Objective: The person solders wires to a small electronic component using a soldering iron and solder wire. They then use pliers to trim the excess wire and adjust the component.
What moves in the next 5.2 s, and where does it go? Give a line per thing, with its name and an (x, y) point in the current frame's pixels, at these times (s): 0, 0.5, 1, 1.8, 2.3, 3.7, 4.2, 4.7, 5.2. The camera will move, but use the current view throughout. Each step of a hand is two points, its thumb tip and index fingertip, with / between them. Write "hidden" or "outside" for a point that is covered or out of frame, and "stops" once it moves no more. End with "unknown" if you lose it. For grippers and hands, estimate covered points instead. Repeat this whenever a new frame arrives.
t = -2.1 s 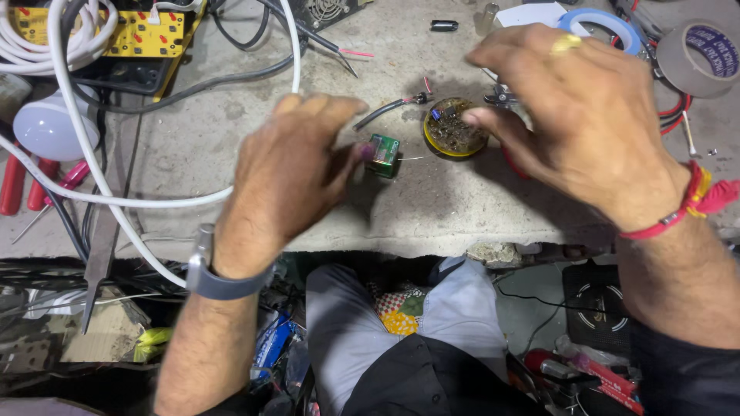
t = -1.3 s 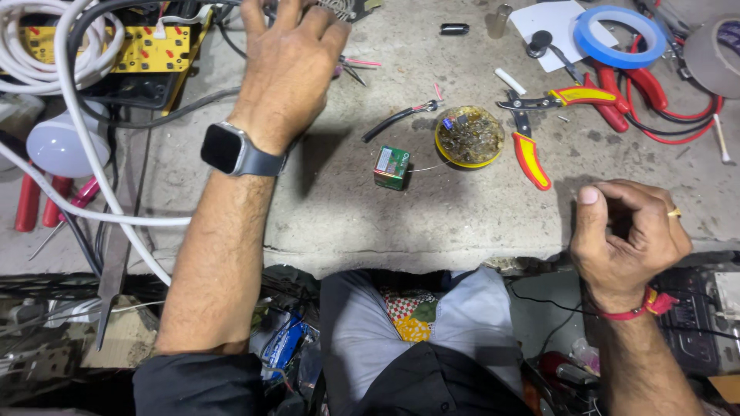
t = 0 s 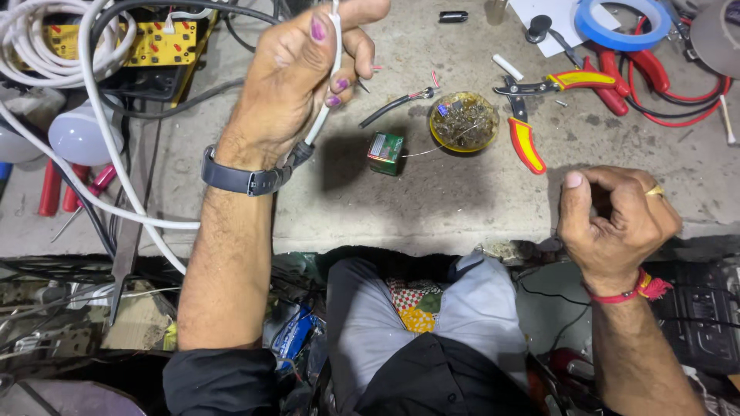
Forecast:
white cable with stripped end: (335, 64) (468, 97) (477, 108) (474, 106) (469, 107) (454, 98) stops
grey-blue soldering iron: hidden outside outside (715, 152) (690, 147) (661, 136) (651, 134) (659, 132) (644, 134)
left hand: (330, 26)/(373, 9) (463, 102)/(469, 91) (455, 121)/(484, 105) (460, 119)/(475, 108) (459, 115)/(463, 105) (455, 103)/(452, 103) (450, 101)/(442, 103) (446, 99)/(441, 99) (440, 98)/(438, 100)
right hand: (574, 172)/(585, 183) outside/(704, 316) outside outside/(735, 176) (719, 137)/(700, 172) (691, 126)/(675, 166) (675, 125)/(664, 166) (685, 120)/(668, 161) (666, 125)/(659, 171)

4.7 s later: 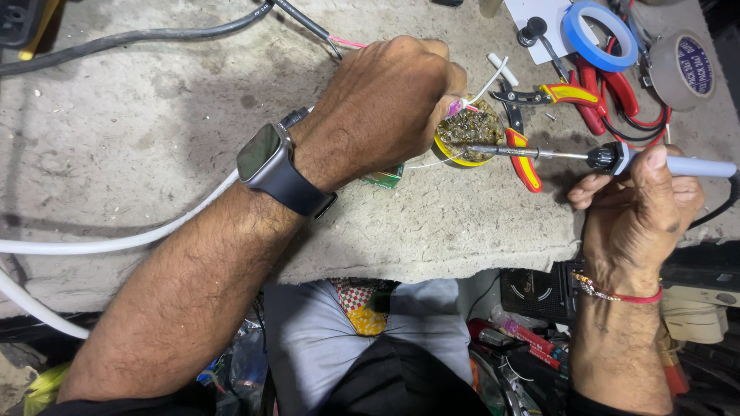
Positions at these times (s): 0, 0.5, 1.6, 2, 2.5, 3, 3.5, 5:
white cable with stripped end: (465, 104) (463, 107) (454, 103) (455, 106) (455, 105) stops
grey-blue soldering iron: (622, 159) (611, 160) (646, 168) (596, 203) (576, 210) (567, 214) (565, 214) (570, 184)
left hand: (449, 105)/(441, 104) (437, 103)/(435, 104) (438, 104)/(439, 100) (445, 108)/(442, 104) (441, 111)/(433, 112) (443, 108)/(433, 109) (441, 109)/(432, 110) (426, 108)/(423, 110)
right hand: (656, 156)/(631, 189) (643, 158)/(624, 198) (676, 185)/(650, 180) (594, 215)/(629, 207) (569, 221)/(615, 212) (556, 226)/(609, 218) (555, 222)/(606, 215) (565, 200)/(598, 196)

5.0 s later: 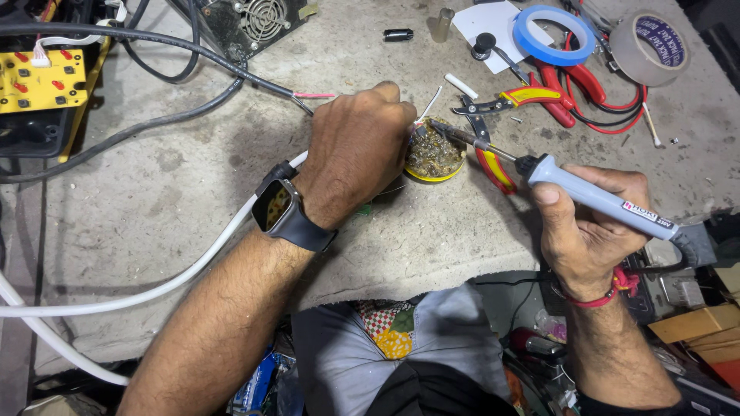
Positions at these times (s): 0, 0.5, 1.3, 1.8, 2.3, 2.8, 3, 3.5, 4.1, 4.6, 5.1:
white cable with stripped end: (419, 122) (420, 124) (427, 120) (422, 125) (420, 123) (415, 119) (414, 117) (409, 100) (406, 97) (414, 105) (416, 107)
grey-blue soldering iron: (550, 173) (546, 169) (545, 170) (548, 170) (553, 169) (567, 169) (593, 165) (620, 162) (547, 207) (542, 202) (541, 201)
left hand: (398, 130)/(396, 132) (401, 125)/(400, 130) (397, 122)/(398, 129) (396, 121)/(401, 130) (399, 130)/(399, 130) (393, 132)/(395, 129) (397, 128)/(411, 113) (404, 106)/(410, 109) (400, 95)/(411, 122) (407, 107)/(399, 149) (412, 110)/(398, 150)
right hand: (548, 190)/(582, 181) (542, 181)/(573, 182) (543, 183)/(576, 176) (547, 184)/(577, 181) (552, 177)/(582, 177) (567, 189)/(596, 181) (601, 179)/(607, 177) (642, 180)/(622, 179) (537, 213)/(566, 198) (521, 207)/(557, 188) (521, 206)/(557, 186)

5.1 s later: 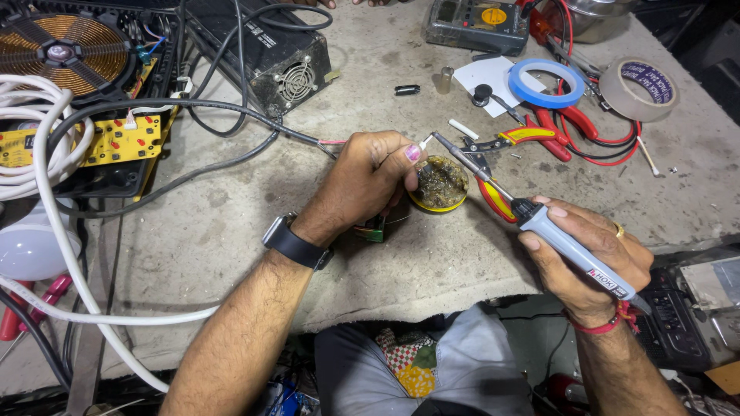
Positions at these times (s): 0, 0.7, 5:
grey-blue soldering iron: (540, 223) (582, 216) hidden
left hand: (418, 148)/(407, 182) (413, 148)/(415, 167) unknown
right hand: (522, 228)/(553, 208) (575, 226)/(603, 207) (475, 377)/(475, 362)

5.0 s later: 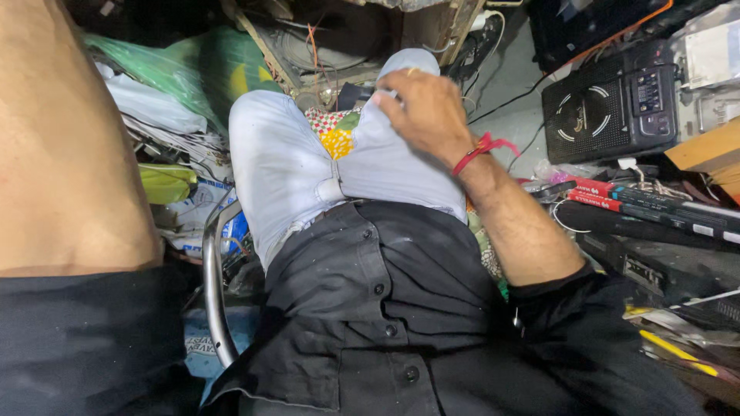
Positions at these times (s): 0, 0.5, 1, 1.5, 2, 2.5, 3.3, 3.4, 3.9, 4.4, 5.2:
right hand: (370, 93)/(375, 80) (435, 3)/(443, 5) outside outside outside outside outside outside outside outside outside

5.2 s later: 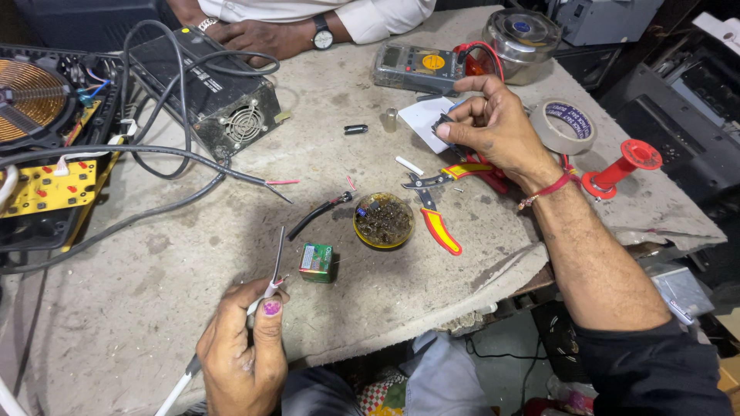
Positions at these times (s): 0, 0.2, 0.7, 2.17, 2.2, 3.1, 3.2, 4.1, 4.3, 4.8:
white cable with stripped end: (271, 290) (273, 286) (274, 278) (283, 270) (284, 270) (273, 276) (273, 277) (283, 268) stops
small green solder wire box: (317, 262) (317, 262) (317, 262) (414, 155) (423, 152) (465, 98) (463, 102) (431, 152) stops
small round black component: (443, 122) (442, 121) (462, 117) hidden hidden hidden hidden hidden hidden hidden
left hand: (274, 297)/(270, 284) (276, 293)/(271, 280) (271, 293)/(272, 279) (276, 285)/(278, 265) (276, 285)/(278, 266) (268, 287)/(269, 271) (269, 286)/(267, 271) (277, 281)/(275, 264) stops
right hand: (444, 131)/(455, 88) (443, 129)/(453, 85) (459, 128)/(470, 113) (398, 186)/(421, 143) (408, 179)/(433, 133) (457, 121)/(489, 77) (450, 122)/(476, 95) (434, 162)/(447, 148) (439, 160)/(450, 153) (451, 164)/(449, 159)

